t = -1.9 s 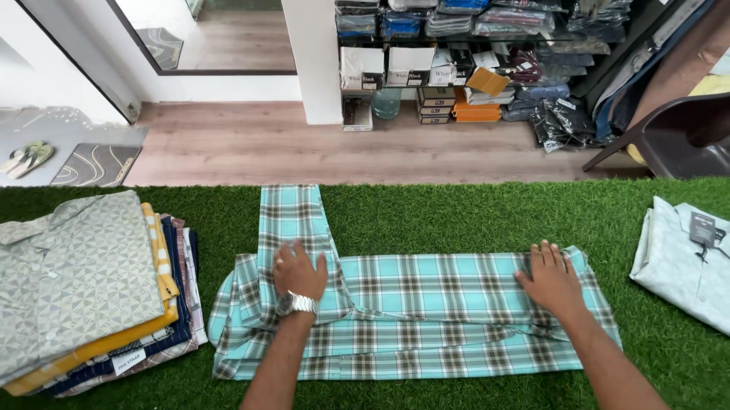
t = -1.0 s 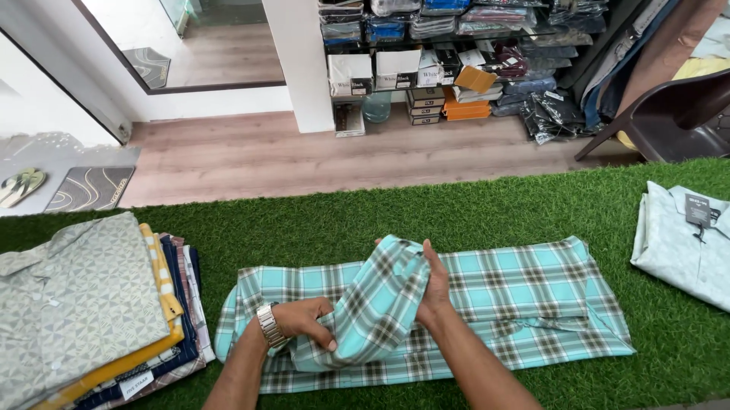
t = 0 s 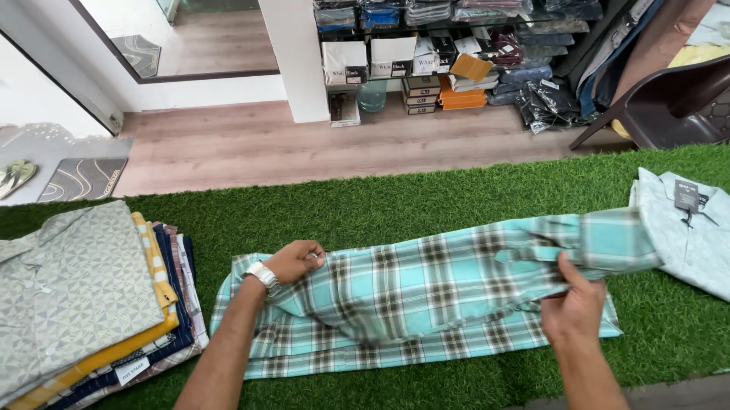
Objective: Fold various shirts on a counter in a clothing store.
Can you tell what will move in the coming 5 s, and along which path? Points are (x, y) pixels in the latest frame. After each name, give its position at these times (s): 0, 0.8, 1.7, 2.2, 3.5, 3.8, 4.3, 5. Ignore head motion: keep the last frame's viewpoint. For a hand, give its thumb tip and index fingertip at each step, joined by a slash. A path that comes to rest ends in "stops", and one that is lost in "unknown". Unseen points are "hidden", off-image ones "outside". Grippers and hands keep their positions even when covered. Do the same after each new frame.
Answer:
turquoise plaid shirt: (413, 298) (408, 305) (397, 305) (390, 293) (349, 306) (348, 306) (347, 307) (361, 296)
left hand: (324, 262)/(322, 263) (342, 298)/(329, 282) (361, 328)/(310, 284) (345, 308)/(329, 291) (409, 304)/(397, 280) (402, 296)/(376, 271) (396, 297)/(362, 262) (345, 294)/(343, 281)
right hand: (564, 255)/(570, 244) (518, 273)/(529, 263) (548, 262)/(586, 253) (548, 266)/(573, 250) (424, 278)/(438, 250) (423, 277)/(437, 250) (457, 284)/(479, 273) (352, 328)/(361, 292)

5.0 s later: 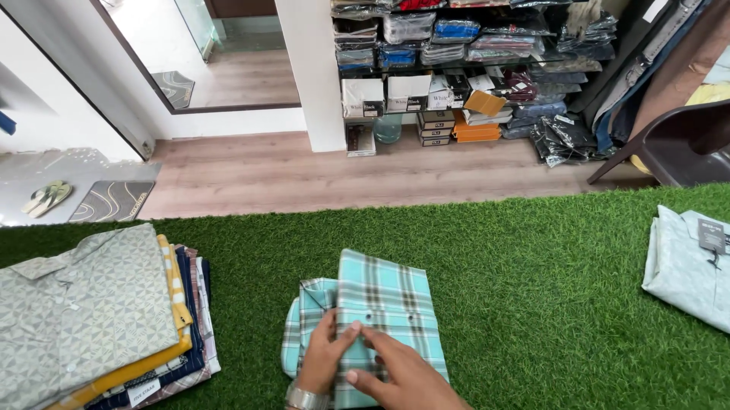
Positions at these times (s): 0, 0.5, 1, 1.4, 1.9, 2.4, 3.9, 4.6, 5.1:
turquoise plaid shirt: (371, 328) (354, 338) (353, 334) (358, 339) (404, 324) (391, 320) outside (722, 276) outside
left hand: (355, 325)/(353, 312) (329, 371)/(320, 311) (344, 318)/(321, 291) (341, 316)/(319, 291) (326, 291)/(362, 275) (351, 337)/(333, 318) (681, 273)/(684, 257) (633, 277)/(625, 263) (687, 231)/(663, 211)
right hand: (360, 360)/(371, 324) (367, 321)/(377, 288) (374, 315)/(386, 287) (403, 323)/(422, 314) (396, 359)/(390, 357) (440, 384)/(449, 364) outside outside outside

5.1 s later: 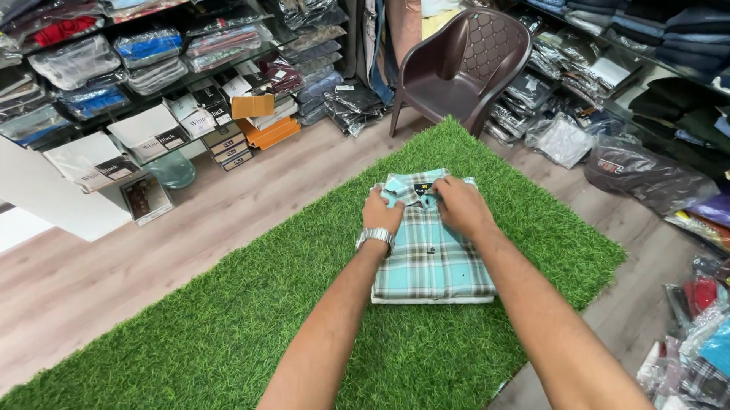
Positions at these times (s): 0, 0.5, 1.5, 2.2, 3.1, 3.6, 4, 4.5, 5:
turquoise plaid shirt: (431, 243) (424, 236) (414, 245) stops
left hand: (401, 203)/(379, 188) (410, 202)/(396, 181) (267, 389)/(284, 389) outside outside unknown
right hand: (441, 202)/(435, 190) (434, 208)/(434, 203) (323, 329)/(323, 324) outside outside outside outside outside outside

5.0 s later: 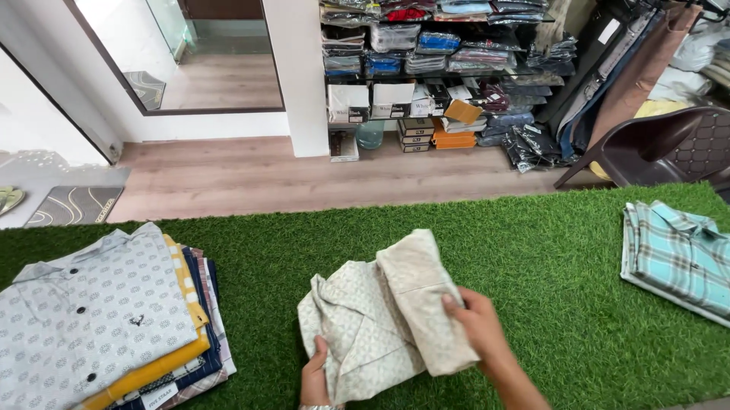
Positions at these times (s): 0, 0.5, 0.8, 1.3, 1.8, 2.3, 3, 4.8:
cream geometric-print shirt: (386, 319) (399, 336) (398, 338) (431, 334) (421, 335) (426, 334) (421, 298) (428, 331)
left hand: (319, 336)/(344, 326) (272, 368)/(273, 366) (270, 368)/(270, 367) (269, 358)/(242, 352) (372, 326)/(357, 309) (369, 326)/(359, 323) (369, 272)/(335, 229) unknown
right hand: (445, 300)/(438, 302) (467, 308)/(482, 296) (452, 321)/(468, 295) (594, 301)/(600, 303) (527, 315)/(533, 319) (523, 313)/(520, 301) (412, 286)/(408, 284) (584, 360)/(599, 349)

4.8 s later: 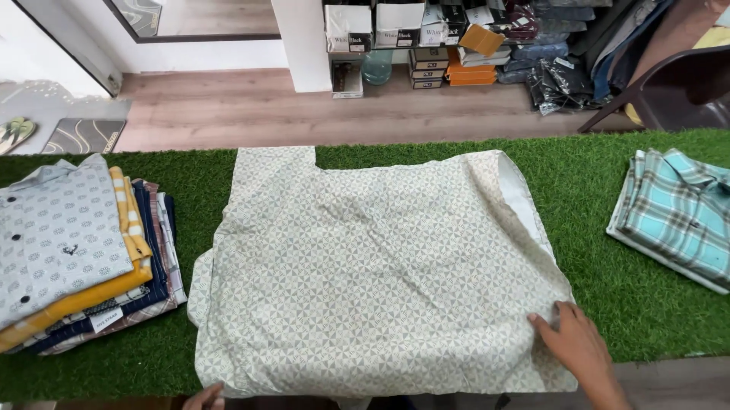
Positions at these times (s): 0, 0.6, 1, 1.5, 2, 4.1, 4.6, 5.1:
cream geometric-print shirt: (376, 279) (387, 275) (381, 273) (385, 266) (391, 251) (385, 269) (375, 253) (379, 249)
right hand: (532, 317)/(555, 306) (577, 301)/(580, 313) (558, 282)/(574, 293) (566, 251)/(580, 251) (350, 277)/(349, 244) (558, 366)/(554, 374) (591, 302)/(580, 307) (402, 354)/(395, 364)

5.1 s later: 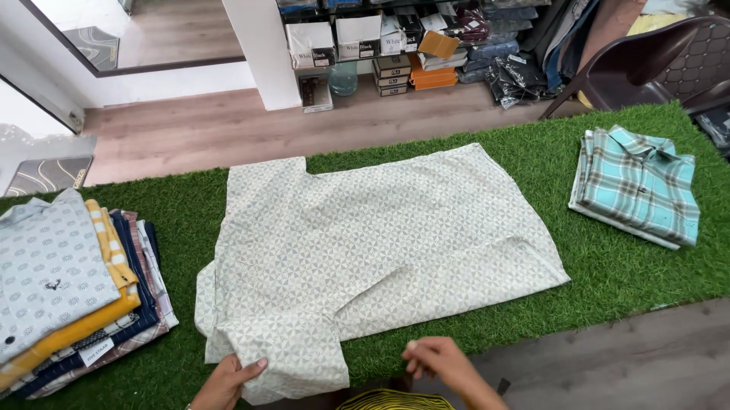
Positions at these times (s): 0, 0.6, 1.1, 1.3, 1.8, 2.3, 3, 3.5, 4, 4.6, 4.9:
cream geometric-print shirt: (376, 251) (373, 250) (370, 250) (377, 251) (377, 251) (378, 250) (375, 247) (382, 247) (373, 239) (378, 265) (376, 267)
left hand: (262, 356)/(262, 350) (264, 287)/(277, 283) (264, 293)/(287, 287) (262, 305)/(273, 300) (300, 277)/(282, 268) (292, 276)/(284, 264) (342, 278)/(332, 246) (311, 248)/(293, 227) (257, 185)/(245, 199) (260, 295)/(242, 293) (255, 291)/(237, 299)
right hand: (414, 343)/(407, 355) (405, 377)/(397, 376) (457, 251)/(470, 244) (425, 234)/(439, 207) (453, 233)/(481, 220) (496, 235)/(504, 238) (385, 249)/(399, 220) (461, 209)/(478, 194) (468, 169)/(465, 167) (523, 237)/(503, 227) (527, 244)/(515, 230)

